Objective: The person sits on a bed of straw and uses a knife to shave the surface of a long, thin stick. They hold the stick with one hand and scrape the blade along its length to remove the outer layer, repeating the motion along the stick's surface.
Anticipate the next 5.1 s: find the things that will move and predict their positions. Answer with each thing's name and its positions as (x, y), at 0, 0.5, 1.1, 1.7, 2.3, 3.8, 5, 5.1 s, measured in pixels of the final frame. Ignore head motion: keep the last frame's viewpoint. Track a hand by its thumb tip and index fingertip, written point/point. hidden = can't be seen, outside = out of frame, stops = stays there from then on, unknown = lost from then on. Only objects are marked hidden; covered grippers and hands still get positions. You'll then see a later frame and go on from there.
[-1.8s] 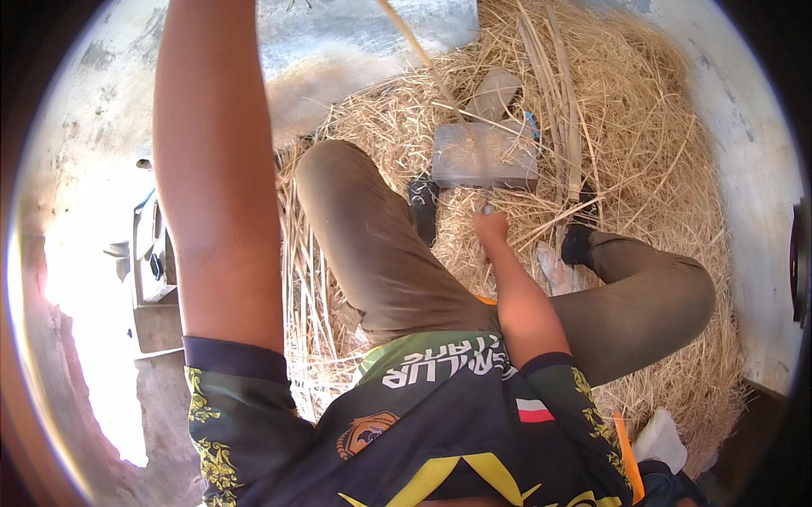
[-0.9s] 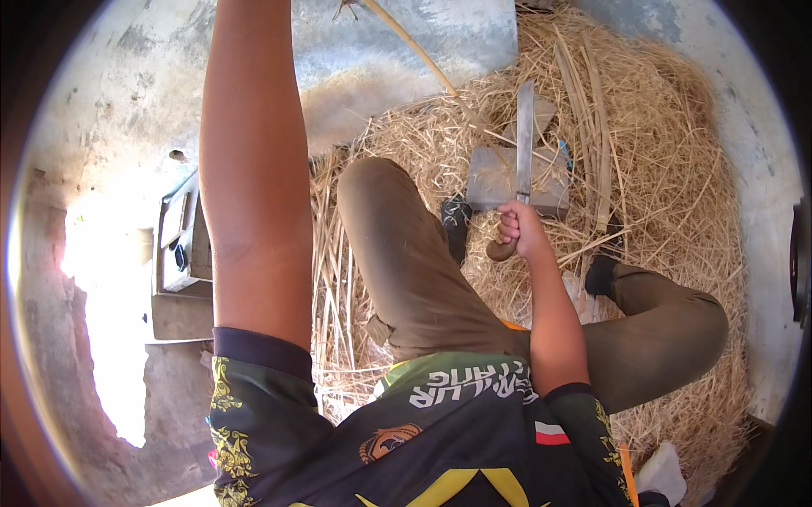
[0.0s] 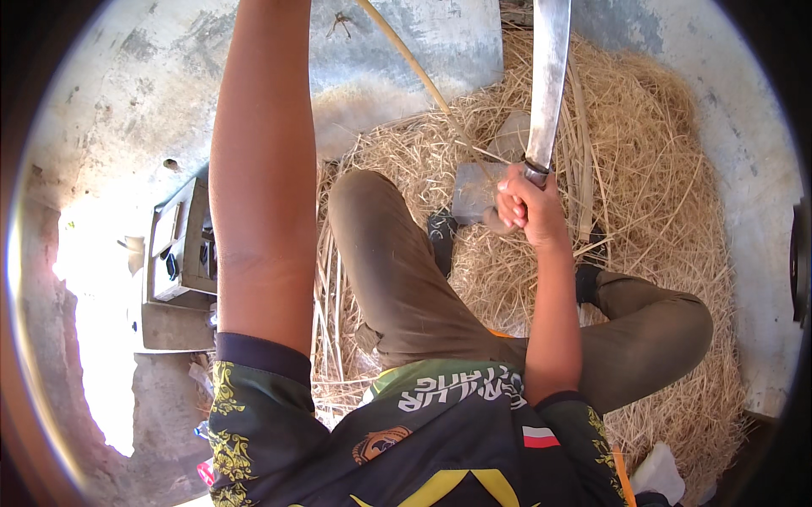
long thin wooden stick: (378, 19) (365, 22) (350, 26) (371, 35) (324, 47) (325, 208) (308, 208) (279, 199)
long knife with curved wooden handle: (543, 114) (502, 216) (503, 227) (512, 216) (509, 199) (376, 151) (494, 127) (477, 126)
right hand: (508, 181)/(524, 196) (495, 241)/(495, 250) (497, 246)/(501, 257) (499, 242)/(501, 252) (492, 225)/(496, 237) (445, 208)/(457, 202) (500, 188)/(504, 194) (489, 194)/(494, 195)

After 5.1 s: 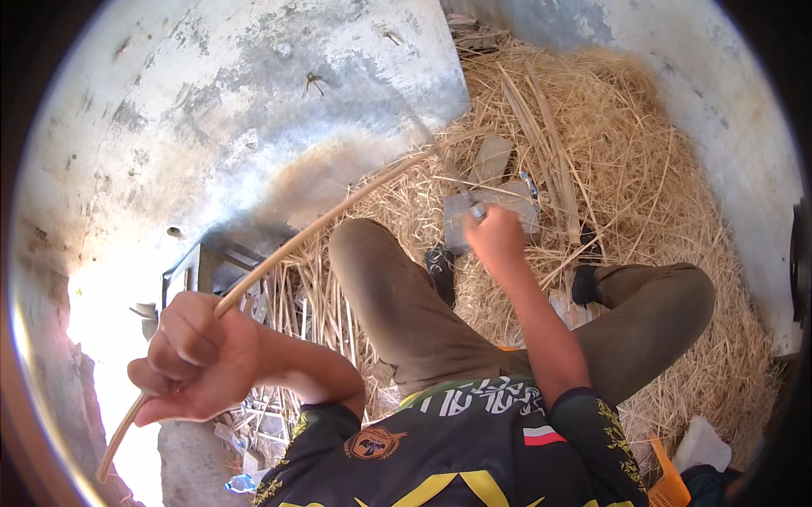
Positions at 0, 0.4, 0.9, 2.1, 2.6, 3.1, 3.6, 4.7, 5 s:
long thin wooden stick: (279, 255) (267, 263) (285, 282) (305, 259) (256, 263) (369, 232) (505, 190) (515, 69) (479, 98)
long knife with curved wooden handle: (444, 161) (515, 186) (448, 175) (463, 150) (537, 203) (571, 76) (677, 47) (512, 106) (494, 132)
left hand: (137, 428)/(179, 390) (123, 470)/(148, 452) (154, 480)/(181, 447) (150, 506)/(175, 477) unknown
right hand: (467, 220)/(474, 221) (506, 204)/(511, 212) (452, 213)/(460, 221) (476, 207)/(483, 211) (532, 215)/(536, 226) (522, 95)/(515, 115) (638, 54)/(641, 77) (576, 154)/(585, 157) (559, 166)/(567, 162)

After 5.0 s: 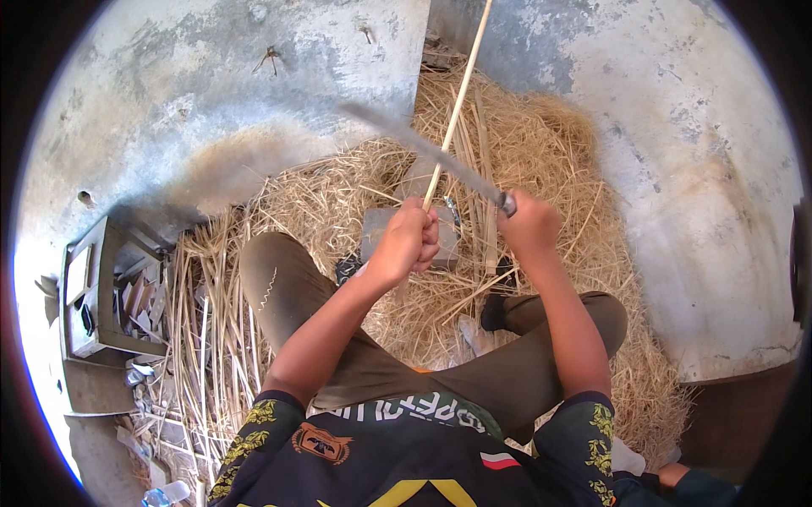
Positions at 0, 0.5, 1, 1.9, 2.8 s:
long thin wooden stick: (452, 127) (464, 139) (485, 134) (511, 138) (545, 162)
long knife with curved wooden handle: (447, 161) (459, 164) (436, 179) (452, 181) (540, 140)
left hand: (430, 213)/(434, 217) (438, 234)/(447, 228) (437, 229)/(442, 234) (437, 258)/(441, 251) (454, 282)/(463, 277)
right hand: (502, 206)/(511, 204) (507, 213)/(516, 214) (496, 216)/(503, 212) (518, 185)/(527, 190) (590, 184)/(593, 190)

